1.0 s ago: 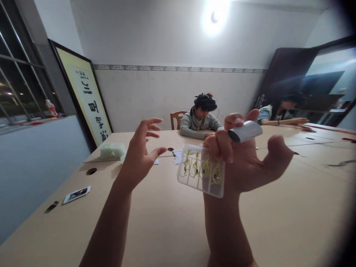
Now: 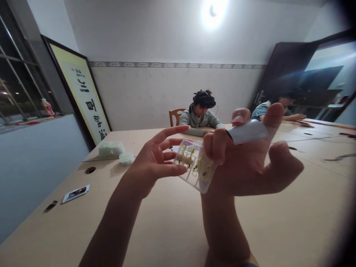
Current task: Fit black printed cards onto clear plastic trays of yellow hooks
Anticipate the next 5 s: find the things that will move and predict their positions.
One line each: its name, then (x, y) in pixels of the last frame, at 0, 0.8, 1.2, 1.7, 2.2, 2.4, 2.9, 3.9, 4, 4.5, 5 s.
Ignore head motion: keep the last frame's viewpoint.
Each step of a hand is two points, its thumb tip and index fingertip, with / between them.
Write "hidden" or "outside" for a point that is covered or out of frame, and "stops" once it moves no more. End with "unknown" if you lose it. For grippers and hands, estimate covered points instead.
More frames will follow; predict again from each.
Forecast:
black printed card with white back: (247, 133) (252, 134) (252, 134) (248, 136) (258, 138) (257, 140) (257, 142) stops
left hand: (191, 171)/(189, 130) (194, 171)/(192, 130) (197, 172)/(195, 135) (196, 169)/(194, 131) (197, 178)/(199, 132) (195, 175)/(196, 133) (193, 166)/(195, 131) (194, 170)/(195, 134) stops
right hand: (268, 131)/(294, 107) (270, 133)/(288, 114) (287, 141)/(311, 113) (262, 132)/(287, 115) (280, 147)/(309, 119) (264, 140)/(310, 118) (269, 138)/(316, 119) (279, 136)/(322, 123) (274, 136)/(317, 120) unknown

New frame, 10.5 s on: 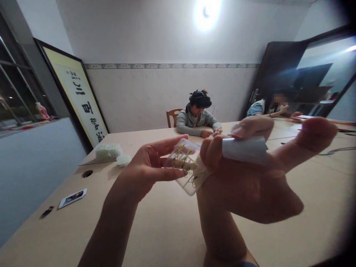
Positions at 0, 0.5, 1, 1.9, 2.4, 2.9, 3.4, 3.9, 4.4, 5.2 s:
clear plastic tray of yellow hooks: (186, 165) (187, 165) (186, 164) (184, 165) (185, 168) (187, 160) (192, 159) (187, 151) (183, 150) (169, 153)
black printed card with white back: (244, 150) (247, 150) (246, 151) (244, 150) (242, 149) (230, 133) (221, 122) (209, 119) (204, 126) (187, 141)
left hand: (191, 178)/(192, 136) (188, 171)/(194, 142) (191, 176)/(192, 138) (188, 172)/(189, 141) (189, 180)/(192, 142) (191, 169)/(188, 135) (199, 164)/(205, 158) (180, 157)/(187, 154) (181, 155)/(187, 160) (165, 151)/(176, 142)

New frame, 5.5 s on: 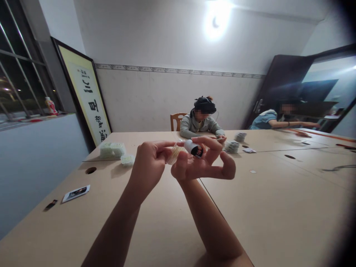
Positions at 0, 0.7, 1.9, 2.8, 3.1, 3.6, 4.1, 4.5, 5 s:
clear plastic tray of yellow hooks: (174, 154) (188, 148) (175, 143) (183, 154) (182, 153) (180, 145) (183, 155) (181, 161) (151, 149)
black printed card with white back: (194, 148) (204, 133) (191, 124) (191, 127) (200, 129) (198, 129) (201, 130) (195, 128) (183, 133)
left hand: (168, 152)/(180, 144) (183, 150)/(192, 148) (149, 127)/(151, 127) (182, 153)/(185, 146) (186, 162)/(189, 148) (167, 150)/(179, 143) (184, 156)/(186, 156) (187, 164)/(175, 150) (160, 147)/(150, 138)
right hand: (182, 149)/(218, 155) (202, 136)/(228, 132) (189, 133)/(206, 125) (201, 128)/(204, 125) (206, 128)/(212, 127) (194, 131)/(209, 127) (194, 131)/(210, 127) (191, 133)/(205, 124) (184, 131)/(190, 125)

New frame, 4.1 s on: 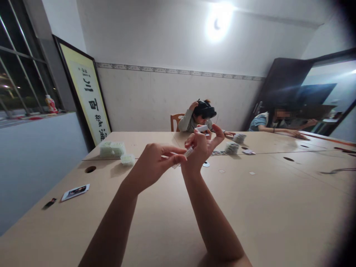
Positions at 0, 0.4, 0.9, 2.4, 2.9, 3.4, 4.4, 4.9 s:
clear plastic tray of yellow hooks: (185, 155) (182, 160) (152, 149) (161, 149) (162, 150) (162, 152) stops
black printed card with white back: (202, 130) (197, 128) (185, 133) (168, 140) (168, 142) (170, 145) stops
left hand: (186, 156)/(188, 156) (189, 163)/(176, 150) (161, 146)/(151, 137) (164, 141)/(160, 136) (161, 141)/(161, 137) (161, 141)/(162, 138) stops
right hand: (196, 131)/(212, 128) (193, 133)/(207, 125) (185, 131)/(192, 125) (164, 139)/(167, 137) (165, 140)/(165, 139) (166, 143)/(167, 141) stops

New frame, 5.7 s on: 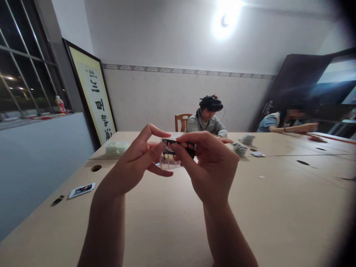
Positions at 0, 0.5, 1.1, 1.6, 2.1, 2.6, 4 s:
clear plastic tray of yellow hooks: (170, 156) (170, 156) (170, 156) (169, 155) (169, 153) (169, 153) (170, 148)
black printed card with white back: (179, 148) (179, 148) (179, 148) (179, 148) (178, 147) (178, 146) (173, 137)
left hand: (169, 143)/(169, 142) (169, 142)/(170, 141) (168, 141)/(170, 142) (171, 139)/(167, 142) (173, 142)/(168, 142) (172, 139)/(169, 140) (169, 135)/(160, 135)
right hand: (174, 145)/(177, 145) (174, 145)/(177, 146) (173, 145)/(175, 146) (171, 145)/(177, 144) (172, 144)/(177, 144) (172, 144)/(176, 144) (183, 134)/(194, 137)

